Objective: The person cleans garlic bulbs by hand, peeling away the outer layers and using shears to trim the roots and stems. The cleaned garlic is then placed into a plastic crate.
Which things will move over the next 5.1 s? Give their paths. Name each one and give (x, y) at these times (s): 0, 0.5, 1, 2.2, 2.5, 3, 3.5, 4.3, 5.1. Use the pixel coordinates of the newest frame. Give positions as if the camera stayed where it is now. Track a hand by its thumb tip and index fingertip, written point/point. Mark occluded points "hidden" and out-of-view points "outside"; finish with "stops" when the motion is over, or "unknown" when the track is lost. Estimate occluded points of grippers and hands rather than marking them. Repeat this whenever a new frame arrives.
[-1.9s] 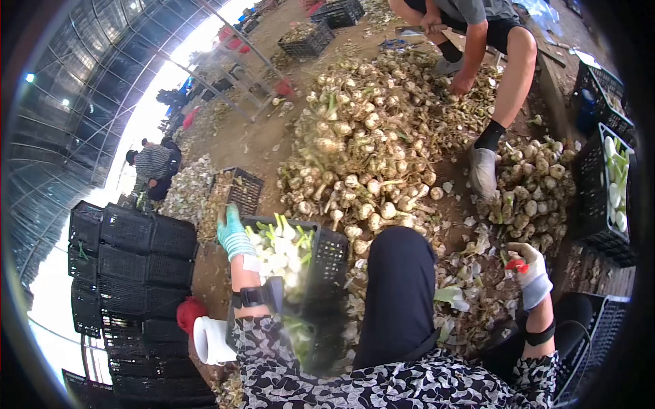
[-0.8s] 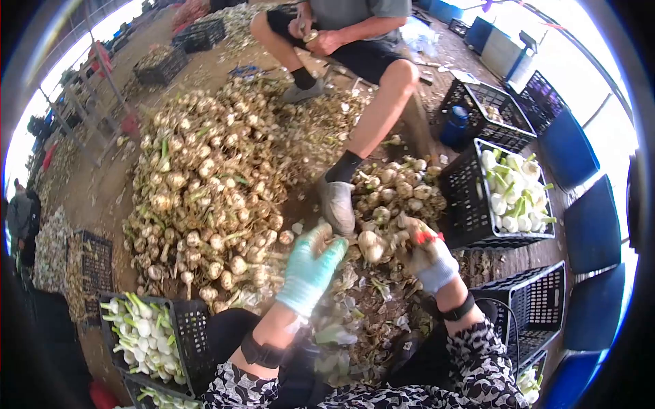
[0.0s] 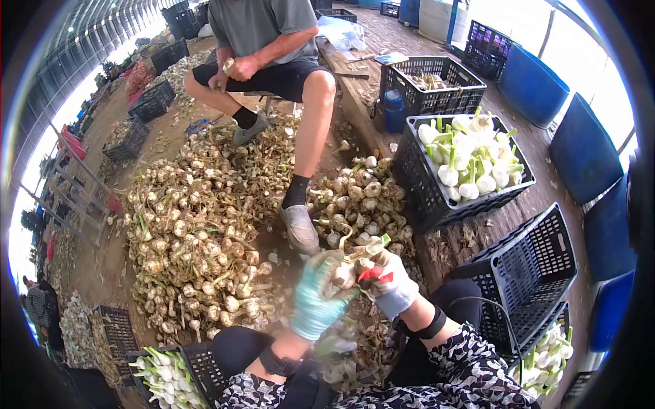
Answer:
small red-handled cutting tool: (372, 274) (369, 278) (359, 288) (392, 247) (362, 298) (355, 295) (349, 291) (347, 296) (341, 295)
garlic bulb with long green stem: (346, 272) (333, 270) (328, 270) (318, 283) (318, 285) (327, 287) (319, 284) (303, 296) (308, 302)
left hand: (359, 291)/(343, 255) (351, 284)/(328, 243) (343, 280)/(319, 252) (331, 287)/(326, 258) (334, 299)/(322, 256) (341, 300)/(328, 262) (328, 281)/(326, 262) (284, 269)/(295, 266) (288, 269)/(301, 268)
right hand: (358, 262)/(354, 250) (357, 269)/(349, 256) (344, 283)/(351, 260) (384, 243)/(377, 239) (351, 298)/(349, 290) (342, 285)/(344, 281) (336, 287)/(336, 269) (336, 296)/(336, 282) (329, 290)/(330, 290)

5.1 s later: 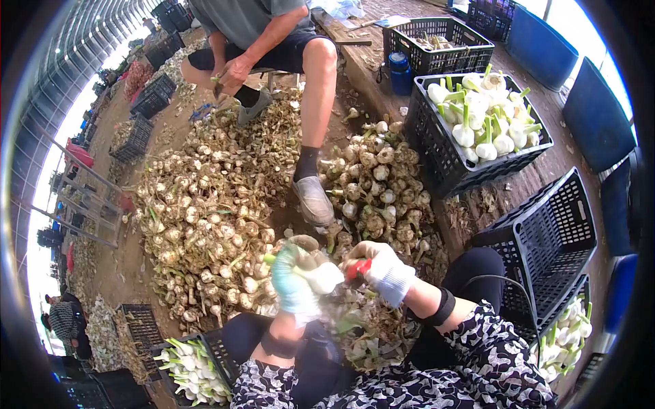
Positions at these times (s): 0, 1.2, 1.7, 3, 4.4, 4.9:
small red-handled cutting tool: (357, 269) (355, 269) (353, 278) hidden (367, 248) (361, 258)
garlic bulb with long green stem: (323, 278) (305, 275) (208, 286) (180, 346) stops
left hand: (296, 245)/(310, 243) (254, 247)/(270, 265) (185, 298)/(179, 295) (256, 252)/(245, 245) (357, 263)/(321, 223) (332, 249)/(320, 228)
right hand: (344, 264)/(345, 264) (345, 266)/(339, 261) (336, 277)/(334, 271) (357, 209)/(361, 194) (356, 245)/(349, 232) (348, 248)/(345, 240)

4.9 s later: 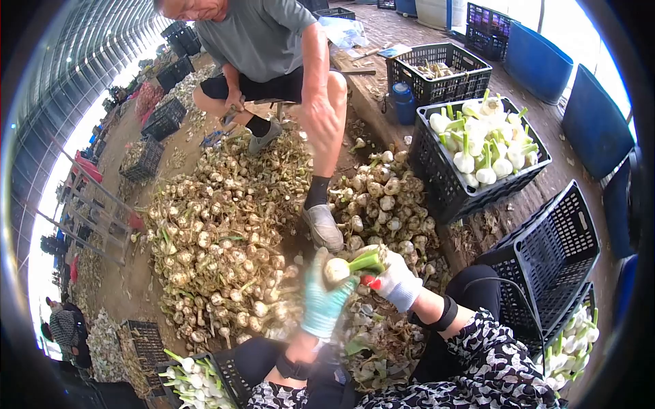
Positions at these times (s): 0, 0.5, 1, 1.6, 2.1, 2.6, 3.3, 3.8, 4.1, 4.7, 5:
small red-handled cutting tool: (370, 281) (393, 253) (378, 321) (389, 279) (388, 278) (395, 286) (391, 278) (385, 276) (385, 272) (382, 285) (394, 266)
garlic bulb with green stem: (339, 270) (345, 279) (333, 280) (354, 286) (360, 295) (354, 292) (355, 283) (352, 275) (359, 282) stops
left hand: (344, 273)/(332, 254) (352, 293)/(342, 262) (342, 297)/(330, 258) (366, 307)/(358, 266) (367, 315)/(363, 267) (357, 306)/(357, 271) (362, 305)/(355, 266) (356, 287)/(350, 255) (371, 298)/(357, 261) (369, 292)/(354, 258) (364, 289)/(362, 259)
right hand: (358, 272)/(356, 265) (384, 251)/(380, 249) (378, 318)/(360, 308) (377, 274)/(371, 272) (373, 278)/(369, 278) (402, 283)/(374, 282) (387, 273)/(368, 278) (374, 268)/(374, 261) (373, 274)/(369, 271) (371, 278)/(370, 275) (389, 259)/(377, 254)

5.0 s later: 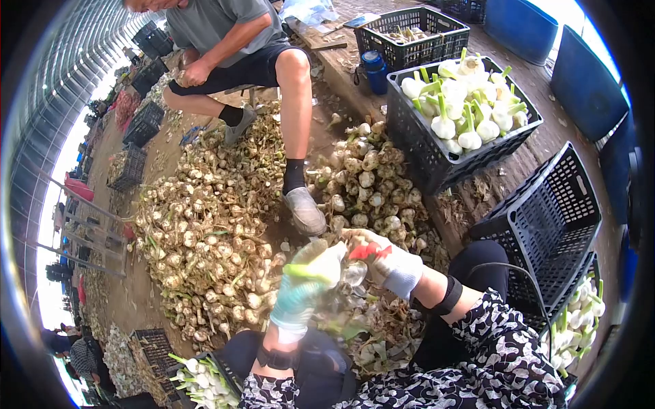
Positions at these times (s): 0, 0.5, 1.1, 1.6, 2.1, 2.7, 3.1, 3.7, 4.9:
small red-handled cutting tool: (364, 252) (372, 239) (361, 283) (375, 267) (359, 272) (346, 287) (352, 287) (353, 265) (345, 291)
garlic bulb with green stem: (324, 268) (330, 264) (316, 267) (340, 278) (331, 281) (318, 275) (323, 282) (323, 275) (321, 271)
left hand: (330, 281)/(329, 247) (317, 269)/(322, 251) (293, 266)/(308, 255) (322, 267)/(325, 263) (306, 249)/(315, 264) (291, 247)/(304, 259) (307, 248)/(310, 255) (295, 245)/(305, 259) (290, 245)/(306, 255)
right hand: (357, 246)/(345, 239) (362, 230)/(361, 227) (344, 274)/(340, 242) (361, 259)/(354, 252) (354, 274)/(349, 270) (340, 278)/(332, 275) (345, 280)/(337, 264) (349, 271)/(339, 257) (332, 276)/(335, 266)

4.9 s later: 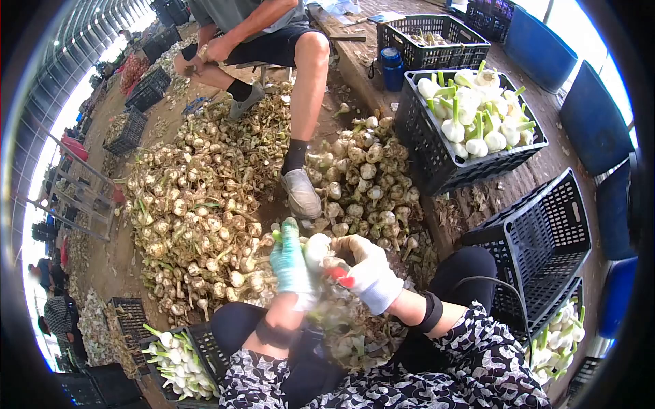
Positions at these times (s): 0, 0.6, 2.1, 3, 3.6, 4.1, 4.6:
small red-handled cutting tool: (340, 275) (350, 280) (401, 313) (362, 307) (355, 252) (323, 239) (330, 311)
garlic bulb with long green stem: (166, 338) (166, 338) (166, 338) (148, 353) hidden hidden hidden
garlic bulb with short green stem: hidden hidden hidden hidden hidden (309, 231) (314, 259)
left hand: (289, 221)/(303, 234) (308, 226)/(310, 230) (196, 345)/(180, 333) (157, 346)/(147, 342) (190, 275)/(189, 248) (236, 247)/(235, 234) (294, 251)/(318, 245)
right hand: (329, 258)/(332, 249) (328, 270)/(329, 229) (378, 312)/(369, 291) (342, 301)/(339, 284) (356, 253)/(366, 247) (312, 235)/(311, 224) (323, 291)/(307, 250)

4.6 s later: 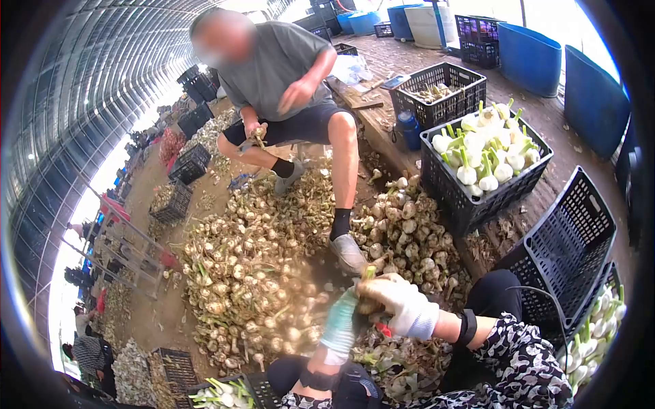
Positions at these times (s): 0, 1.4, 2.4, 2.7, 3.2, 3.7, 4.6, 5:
small red-handled cutting tool: (384, 329) (400, 281) (411, 272) (423, 271) (407, 327) (407, 299) (407, 295) (407, 301)
garlic bulb with short green stem: (368, 293) (373, 281) (372, 279) (371, 283) (362, 288) (382, 298) (381, 293) (387, 298)
left hand: (353, 290)/(370, 286) (394, 294)/(360, 262) (371, 280)/(375, 267) (374, 288)/(377, 269) (374, 303)/(361, 268) (398, 313)/(382, 276) (398, 309)/(381, 272) (398, 306)/(386, 274)
right hand: (377, 316)/(363, 284) (386, 274)/(382, 268) (402, 272)/(394, 270) (419, 273)/(409, 271) (399, 326)/(399, 318) (390, 295)/(395, 284) (394, 290)/(386, 275) (391, 294)/(396, 282)

